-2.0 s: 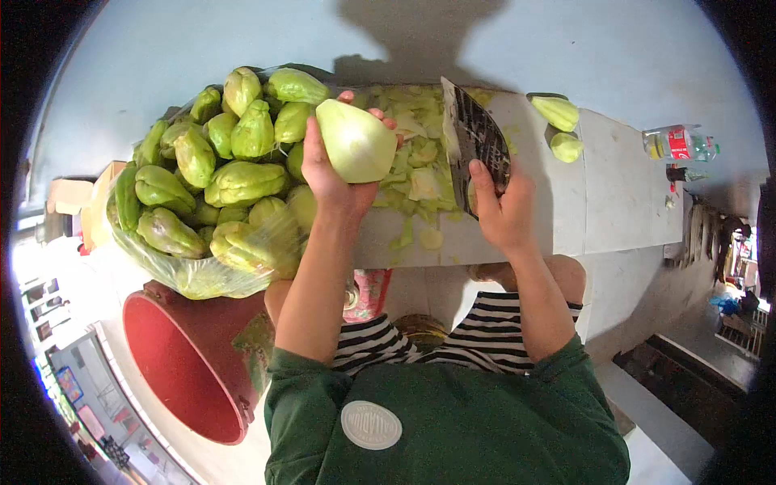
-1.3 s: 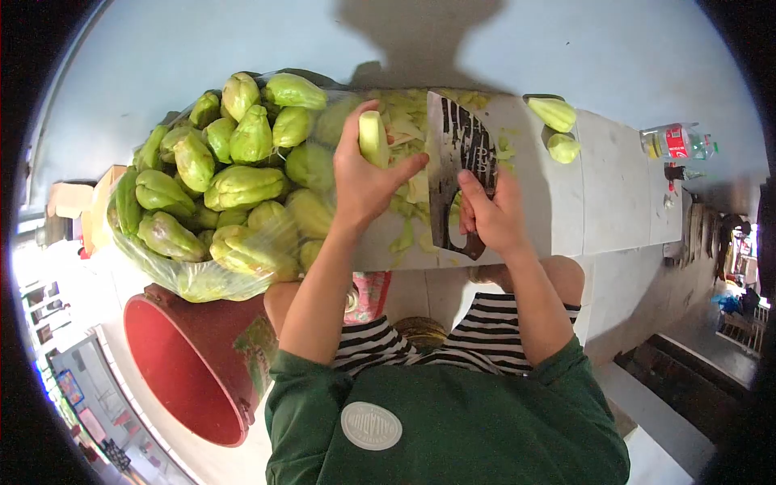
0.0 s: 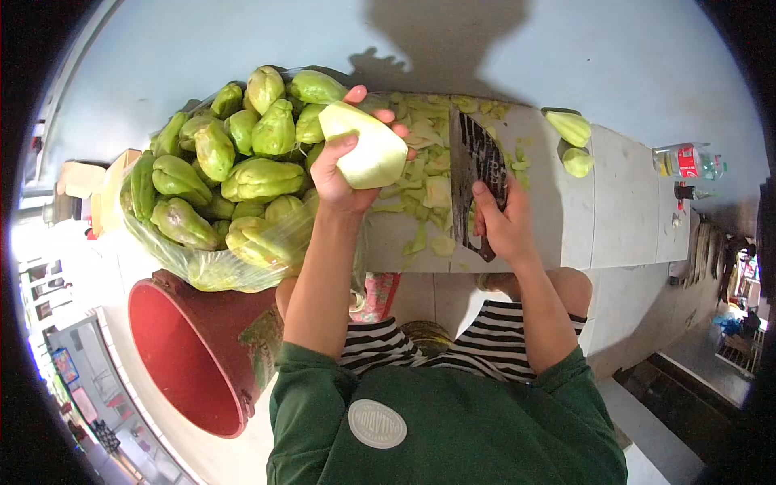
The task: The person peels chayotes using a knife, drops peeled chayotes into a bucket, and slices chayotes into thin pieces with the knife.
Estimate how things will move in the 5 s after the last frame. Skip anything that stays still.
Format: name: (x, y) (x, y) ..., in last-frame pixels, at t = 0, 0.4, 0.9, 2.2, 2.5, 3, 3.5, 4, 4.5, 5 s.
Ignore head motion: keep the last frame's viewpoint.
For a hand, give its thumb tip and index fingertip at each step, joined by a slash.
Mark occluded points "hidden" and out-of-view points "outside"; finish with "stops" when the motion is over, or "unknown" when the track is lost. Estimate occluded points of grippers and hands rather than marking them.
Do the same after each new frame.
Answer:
black cleaver knife: (478, 176) (473, 177) (467, 178) (411, 192) (414, 186) (414, 188) (460, 191) (454, 195) (462, 183) (460, 184)
peeled chayote half: (365, 147) (363, 140) (363, 139) (384, 148) (403, 157) (408, 159) (402, 164) (401, 168) (414, 174) (409, 163)
left hand: (344, 133)/(360, 90) (363, 150)/(355, 90) (369, 148)/(357, 98) (337, 136)/(374, 120) (362, 147)/(394, 133) (369, 151)/(400, 136) (362, 125)/(414, 124) (370, 123)/(426, 131) (388, 133)/(421, 139) (385, 130)/(410, 133)
right hand: (478, 182)/(477, 186) (474, 184)/(475, 191) (468, 190)/(473, 191) (430, 233)/(437, 215) (432, 228)/(437, 214) (431, 228)/(438, 216) (467, 204)/(468, 201) (461, 204)/(462, 214) (466, 192)/(477, 206) (459, 199)/(461, 203)

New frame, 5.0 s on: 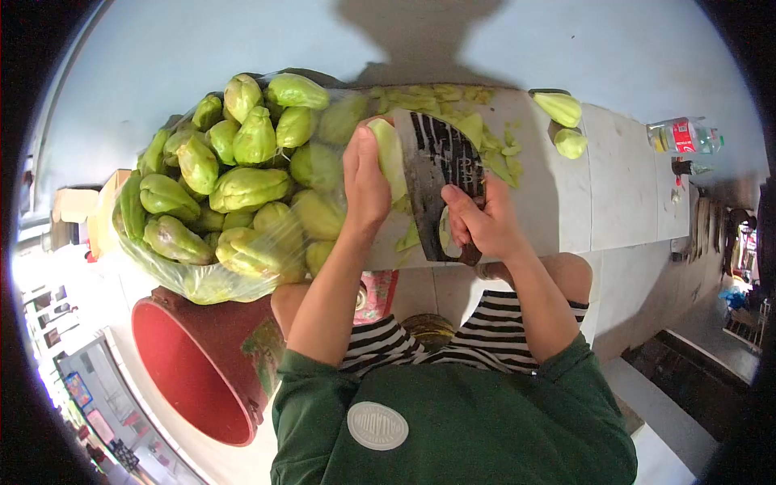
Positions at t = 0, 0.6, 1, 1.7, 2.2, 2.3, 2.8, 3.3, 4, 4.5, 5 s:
black cleaver knife: (444, 177) (475, 156) (466, 158) (467, 164) (553, 176) (563, 178) (564, 176) (563, 154) (464, 186) (457, 184) (459, 180)
peeled chayote half: (389, 160) (357, 163) (369, 165) (306, 199) (212, 378) hidden hidden hidden hidden hidden hidden
peeled chayote half: (469, 130) (469, 130) (469, 130) (469, 130) (469, 130) (469, 130) (469, 130) (474, 135) (390, 152) (382, 151) (398, 154)
left hand: (361, 128)/(388, 128) (305, 136)/(357, 105) (354, 159)/(367, 101) (287, 197)/(291, 152) (213, 375)/(207, 361) (236, 372)/(235, 357) (350, 235)/(340, 211) (476, 150)/(466, 114) (354, 117)/(404, 113) (352, 115)/(403, 119) (369, 122)/(403, 121)
right hand: (444, 193)/(446, 197) (473, 173)/(481, 179) (469, 176)/(477, 178) (470, 189)/(481, 189) (547, 195)/(551, 201) (556, 197)/(561, 207) (559, 196)/(565, 204) (560, 175)/(569, 181) (475, 189)/(482, 208) (466, 186)/(482, 210) (471, 182)/(484, 211)

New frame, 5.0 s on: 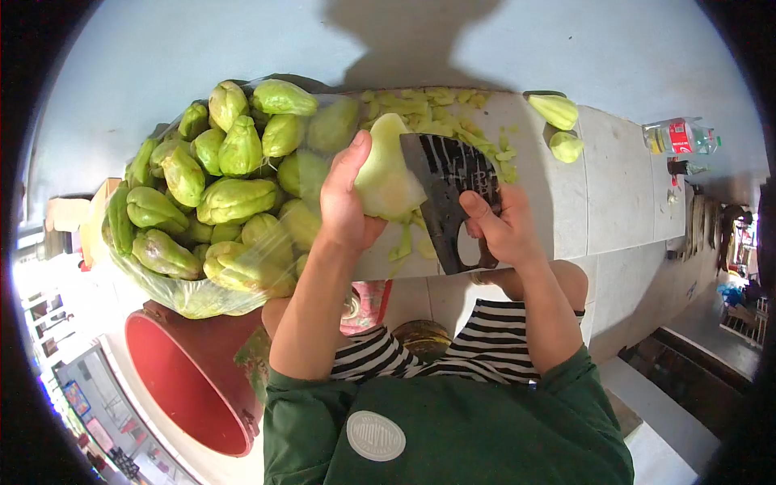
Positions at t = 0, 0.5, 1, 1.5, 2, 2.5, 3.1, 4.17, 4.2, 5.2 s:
black cleaver knife: (452, 192) (460, 180) (456, 185) (456, 181) (448, 181) (461, 159) (378, 219) (381, 214) stops
peeled chayote half: (387, 169) (408, 178) (409, 182) (409, 179) (407, 179) (352, 152) (330, 158) (350, 157) stops
left hand: (355, 133)/(392, 130) (380, 144)/(416, 143) (391, 146)/(418, 152) (383, 142)/(420, 140) (381, 138)/(417, 142) (304, 129)/(355, 111) (290, 164)/(309, 116) (304, 160)/(334, 122) (303, 160)/(334, 122) (300, 169)/(326, 122)
right hand: (465, 195)/(478, 223) (473, 181)/(473, 211) (466, 184)/(472, 214) (463, 179)/(468, 211) (458, 177)/(462, 211) (458, 178)/(464, 190) (412, 255)/(409, 228) (414, 252)/(413, 230) (414, 251)/(412, 231) (419, 249)/(421, 233)

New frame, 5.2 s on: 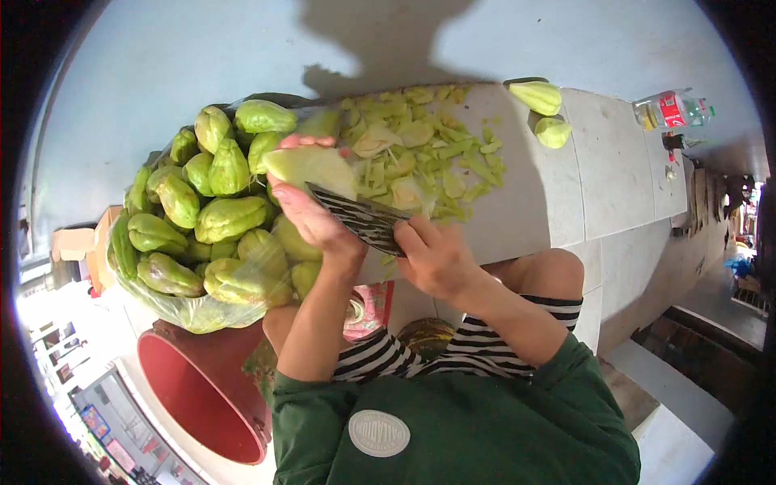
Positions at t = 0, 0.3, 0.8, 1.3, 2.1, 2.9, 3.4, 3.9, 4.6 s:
black cleaver knife: (363, 219) (357, 213) (365, 211) (387, 191) (420, 185) (420, 185) (426, 185) (432, 180) (434, 175)
peeled chayote half: (313, 171) (338, 175) (357, 175) (370, 165) (341, 165) (344, 171) (355, 175) (359, 175) (373, 185)
left hand: (270, 189)/(293, 140) (291, 188)/(320, 147) (324, 195)/(338, 148) (341, 164)/(359, 129) (292, 143)/(345, 123) (301, 144)/(350, 132) (313, 147)/(354, 143) (318, 148)/(359, 140) (342, 154)/(380, 164)
right hand: (400, 251)/(399, 236) (394, 247)/(391, 230) (403, 245)/(403, 229) (408, 222)/(414, 210) (429, 193)/(445, 213) (428, 192)/(442, 204) (430, 190)/(445, 206) (433, 187)/(444, 196) (434, 181)/(451, 207)

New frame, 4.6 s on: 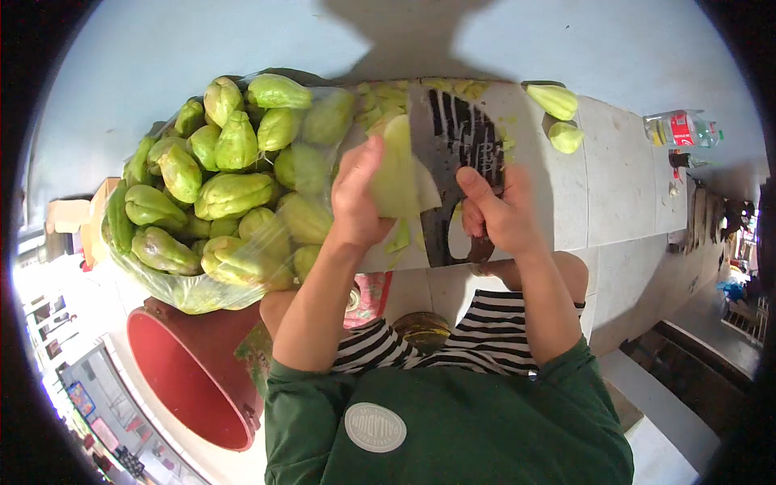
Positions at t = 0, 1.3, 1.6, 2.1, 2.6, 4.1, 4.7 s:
black cleaver knife: (460, 166) (453, 162) (451, 161) (489, 145) (479, 157) (435, 146) (422, 164)
peeled chayote half: (396, 170) (402, 174) (406, 166) (380, 151) (401, 153) (394, 155) (382, 159)
left hand: (368, 135)/(404, 149) (391, 140)/(428, 149) (396, 138)/(414, 166) (336, 120)/(394, 111) (444, 179)/(417, 133) (399, 163)/(395, 130) (386, 166)/(379, 134)
right hand: (461, 172)/(473, 200) (459, 165)/(466, 199) (455, 165)/(465, 198) (496, 150)/(495, 173) (452, 179)/(462, 184) (459, 190)/(460, 171) (450, 201)/(448, 183)

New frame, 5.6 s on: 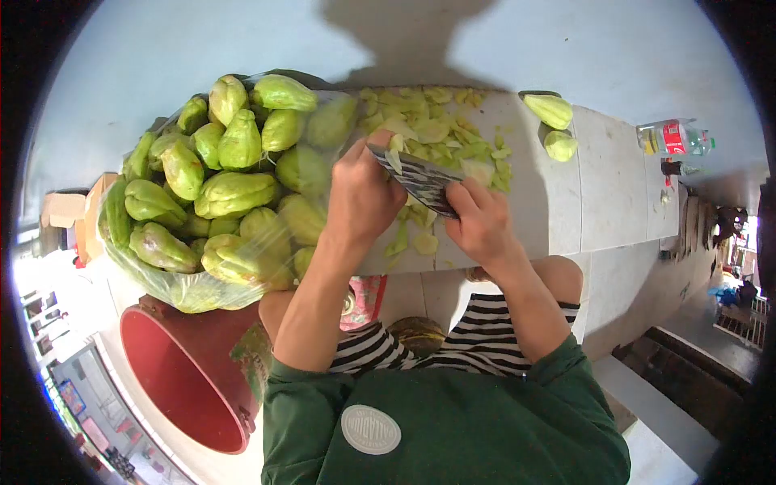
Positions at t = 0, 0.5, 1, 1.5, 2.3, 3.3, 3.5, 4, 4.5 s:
black cleaver knife: (422, 181) (430, 160) (448, 175) (443, 159) (476, 172) (604, 178) (626, 187) (641, 192) (634, 189)
peeled chayote half: (390, 158) (359, 141) (358, 142) (334, 139) (355, 163) hidden hidden hidden hidden
small peeled chayote: (560, 145) (560, 145) (560, 145) (560, 145) (560, 145) (560, 145) (560, 145) (563, 146) (545, 152)
left hand: (393, 169)/(398, 136) (383, 149)/(367, 128) (405, 154)/(361, 111) (314, 104)/(334, 98) (290, 132)/(352, 104) (189, 370)/(184, 361) (257, 309)/(241, 291) (570, 166)/(570, 139) (563, 151)/(547, 149)
right hand: (448, 211)/(449, 195) (456, 191)/(456, 178) (459, 194)/(459, 184) (470, 193)/(475, 177) (482, 194)/(496, 190) (595, 204)/(601, 209) (618, 196)/(619, 204) (642, 196)/(640, 202) (633, 191)/(633, 202)

